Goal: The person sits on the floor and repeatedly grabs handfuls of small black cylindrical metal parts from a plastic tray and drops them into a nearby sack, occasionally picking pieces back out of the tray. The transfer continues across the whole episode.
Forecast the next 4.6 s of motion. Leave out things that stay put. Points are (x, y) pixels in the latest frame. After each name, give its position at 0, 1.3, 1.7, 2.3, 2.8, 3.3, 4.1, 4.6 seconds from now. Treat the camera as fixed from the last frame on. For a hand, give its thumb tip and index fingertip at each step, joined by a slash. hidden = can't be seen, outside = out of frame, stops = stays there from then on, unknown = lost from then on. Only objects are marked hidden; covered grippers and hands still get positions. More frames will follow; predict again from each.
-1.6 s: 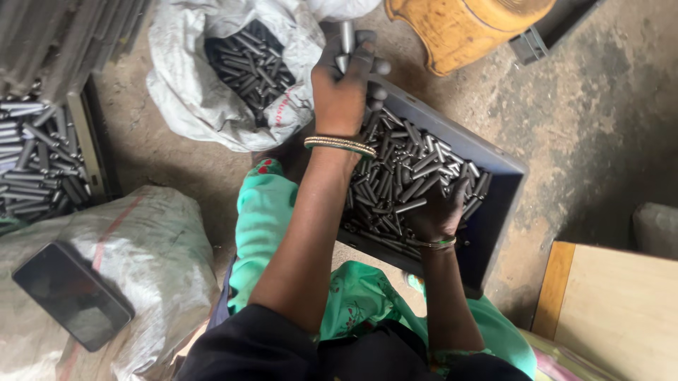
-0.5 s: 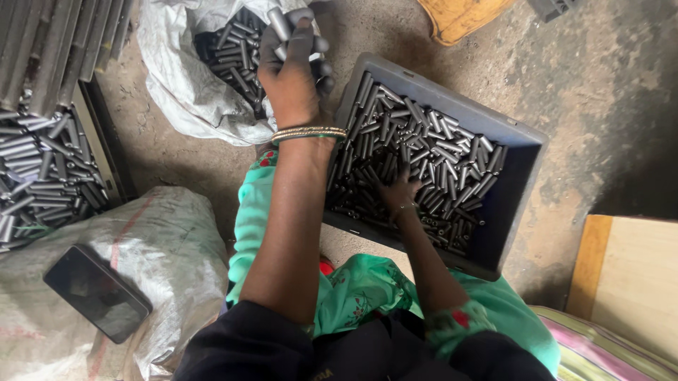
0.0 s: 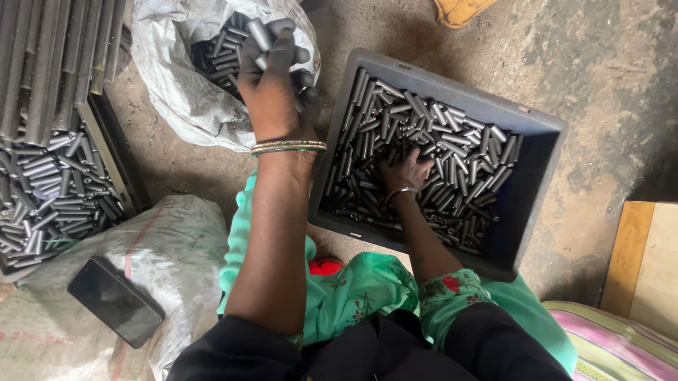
handful of small metal cylinders: (269, 47) (255, 9) (275, 20) hidden hidden hidden hidden hidden
handful of small metal cylinders: (405, 153) (385, 88) hidden hidden hidden hidden hidden hidden
handful of small metal cylinders: hidden hidden hidden hidden hidden (366, 168) (418, 144) (345, 70)
handful of small metal cylinders: hidden hidden hidden hidden hidden (398, 191) (444, 190) (454, 130)
left hand: (283, 35)/(281, 33) (269, 4)/outside (291, 8)/outside (382, 195)/(382, 168) (365, 196)/(373, 177) (370, 198)/(371, 181) (412, 126)/(442, 121) (329, 42)/(346, 32)
right hand: (379, 162)/(416, 148) (397, 78)/(388, 49) (399, 85)/(402, 62) (373, 224)/(398, 174) (372, 216)/(394, 189) (381, 196)/(412, 176) (460, 170)/(450, 177) (457, 95)/(450, 112)

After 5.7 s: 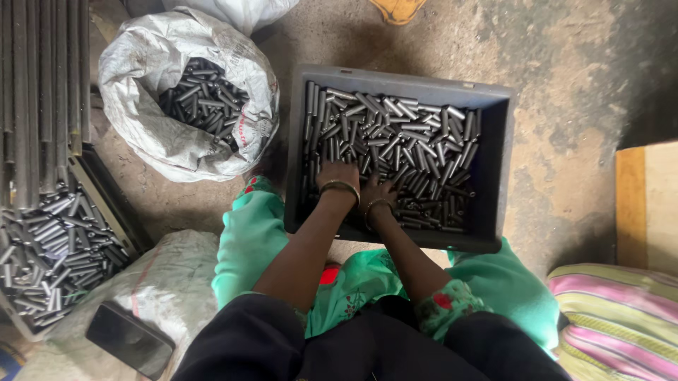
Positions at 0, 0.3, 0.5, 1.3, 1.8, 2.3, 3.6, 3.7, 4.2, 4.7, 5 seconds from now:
handful of small metal cylinders: hidden (339, 174) (343, 177) (268, 80) (194, 66) hidden hidden hidden hidden hidden hidden
handful of small metal cylinders: hidden (376, 180) (375, 179) (410, 153) hidden hidden hidden hidden hidden hidden hidden
left hand: (350, 180)/(347, 175) (350, 203)/(347, 193) (354, 205)/(352, 198) (258, 57)/(268, 57) (191, 52)/(184, 43) (357, 106)/(353, 99) (369, 212)/(373, 204) (373, 205)/(379, 198) (265, 78)/(245, 55) (381, 157)/(369, 130) (376, 204)/(368, 171)
right hand: (359, 197)/(365, 183) (352, 193)/(369, 175) (351, 192)/(364, 170) (447, 111)/(397, 108) (322, 57)/(328, 30) (433, 115)/(472, 102) (494, 134)/(442, 120) (494, 129)/(441, 117) (329, 48)/(284, 63) (430, 146)/(471, 131) (391, 147)/(445, 137)

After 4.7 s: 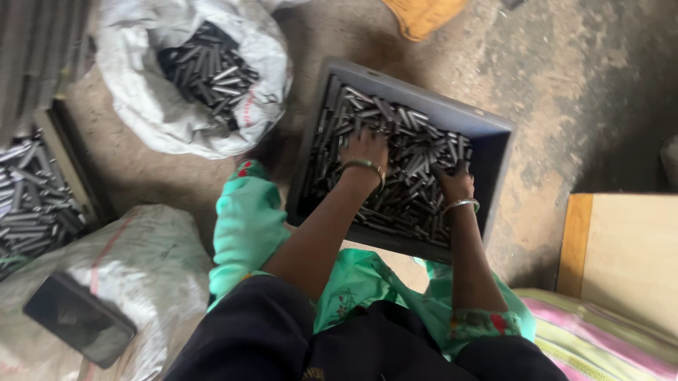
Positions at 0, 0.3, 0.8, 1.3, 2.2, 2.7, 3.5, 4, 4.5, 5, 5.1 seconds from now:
handful of small metal cylinders: hidden hidden (397, 171) (426, 184) (285, 48) hidden hidden hidden hidden hidden hidden
handful of small metal cylinders: hidden hidden hidden hidden hidden hidden (396, 153) (425, 185) (439, 157) (320, 52) (315, 53)
left hand: (383, 166)/(375, 138) (365, 210)/(362, 176) (358, 215)/(360, 199) (349, 215)/(362, 204) (252, 19)/(243, 10) (381, 117)/(371, 108) (338, 213)/(339, 199) (350, 211)/(348, 209) (381, 189)/(367, 194) (289, 23)/(309, 24) (284, 16)/(303, 23)
right hand: (426, 163)/(462, 156) (388, 158)/(438, 157) (370, 183)/(395, 161) (444, 171)/(435, 161) outside (426, 157)/(445, 151) (377, 163)/(399, 146) (441, 170)/(431, 152) (496, 147)/(445, 125) (328, 25)/(331, 30) (335, 35)/(327, 45)

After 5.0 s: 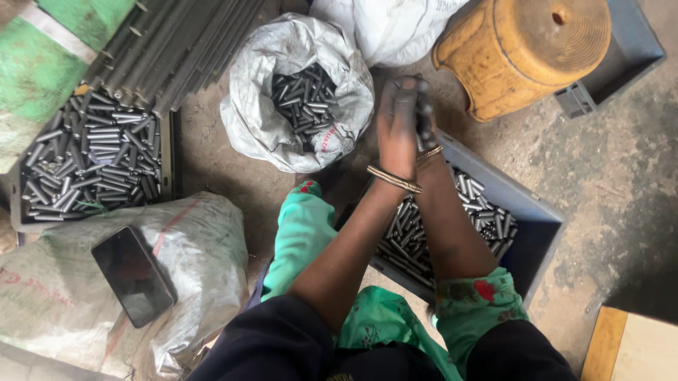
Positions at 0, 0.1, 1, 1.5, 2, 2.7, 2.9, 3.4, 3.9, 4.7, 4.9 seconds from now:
handful of small metal cylinders: hidden hidden (436, 160) (439, 157) (436, 137) (435, 138) (438, 141) (430, 149) (402, 119) (408, 109) (406, 104)
handful of small metal cylinders: hidden hidden hidden hidden hidden hidden hidden (460, 243) (466, 236) (481, 232) (476, 222)
left hand: (407, 88)/(421, 93) (405, 82)/(416, 90) (451, 148)/(446, 158) (453, 148)/(448, 157) (456, 129)/(453, 140) (453, 131)/(450, 137) (456, 131)/(454, 139) (443, 125)/(439, 129) (407, 91)/(406, 99) (427, 97)/(425, 104) (425, 101)/(423, 97)
right hand: (425, 96)/(429, 100) (428, 104)/(421, 110) (412, 194)/(440, 169) (399, 212)/(418, 202) (428, 230)/(469, 235) (392, 230)/(411, 217) (389, 219)/(407, 210) (491, 244)/(472, 222) (501, 230)/(472, 204) (522, 236)/(488, 206) (518, 218)/(486, 192)

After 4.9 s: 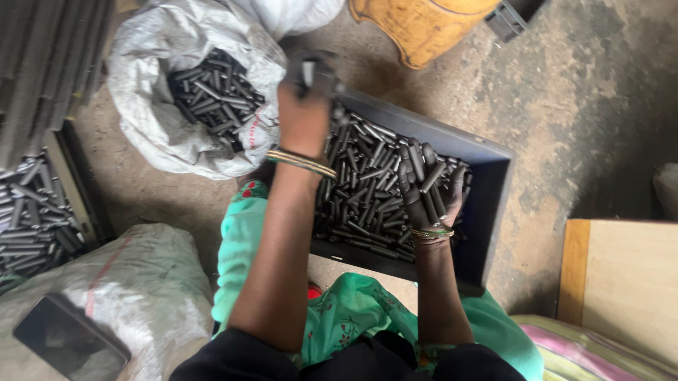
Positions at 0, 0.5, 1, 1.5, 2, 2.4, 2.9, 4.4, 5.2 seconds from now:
handful of small metal cylinders: (312, 76) (248, 43) hidden hidden hidden hidden hidden hidden hidden
handful of small metal cylinders: hidden hidden hidden hidden hidden (421, 196) (418, 165) hidden hidden
handful of small metal cylinders: hidden hidden hidden hidden hidden hidden hidden (333, 191) (395, 171)
left hand: (331, 68)/(329, 63) (260, 28)/(232, 1) (398, 140)/(400, 115) (396, 155)/(388, 145) (393, 152)/(391, 138) (405, 132)/(400, 122) (362, 100)/(354, 99) (336, 225)/(344, 195) (406, 175)/(395, 173)
right hand: (466, 165)/(430, 147) (327, 60)/(286, 61) (394, 194)/(423, 185) (345, 186)/(386, 177) (354, 193)/(378, 174) (448, 187)/(425, 172) (464, 153)/(417, 135) (355, 244)/(370, 218) (445, 199)/(438, 193)

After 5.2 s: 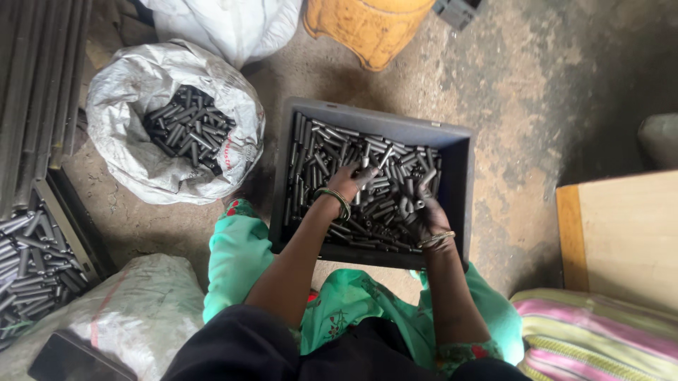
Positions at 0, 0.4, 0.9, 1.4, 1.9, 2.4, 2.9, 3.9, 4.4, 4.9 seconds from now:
handful of small metal cylinders: (369, 169) (304, 117) (179, 107) hidden hidden hidden hidden hidden hidden hidden
handful of small metal cylinders: (413, 201) (382, 175) hidden hidden hidden hidden hidden hidden hidden hidden
handful of small metal cylinders: hidden hidden hidden hidden hidden hidden (309, 182) (224, 82) hidden hidden
left hand: (378, 170)/(371, 171) (290, 88)/(314, 85) (192, 80)/(137, 84) (316, 124)/(291, 107) (306, 218)/(313, 184) (307, 210)/(314, 189) (315, 208)/(314, 195) (230, 78)/(225, 63) (320, 99)/(324, 99) (346, 146)/(336, 138)
right hand: (421, 187)/(414, 182) (394, 155)/(385, 146) (262, 66)/(263, 65) (371, 207)/(386, 196) (327, 219)/(349, 197) (335, 240)/(341, 210) (360, 212)/(368, 194) (328, 67)/(288, 70) (397, 167)/(406, 165) (335, 174)/(372, 140)

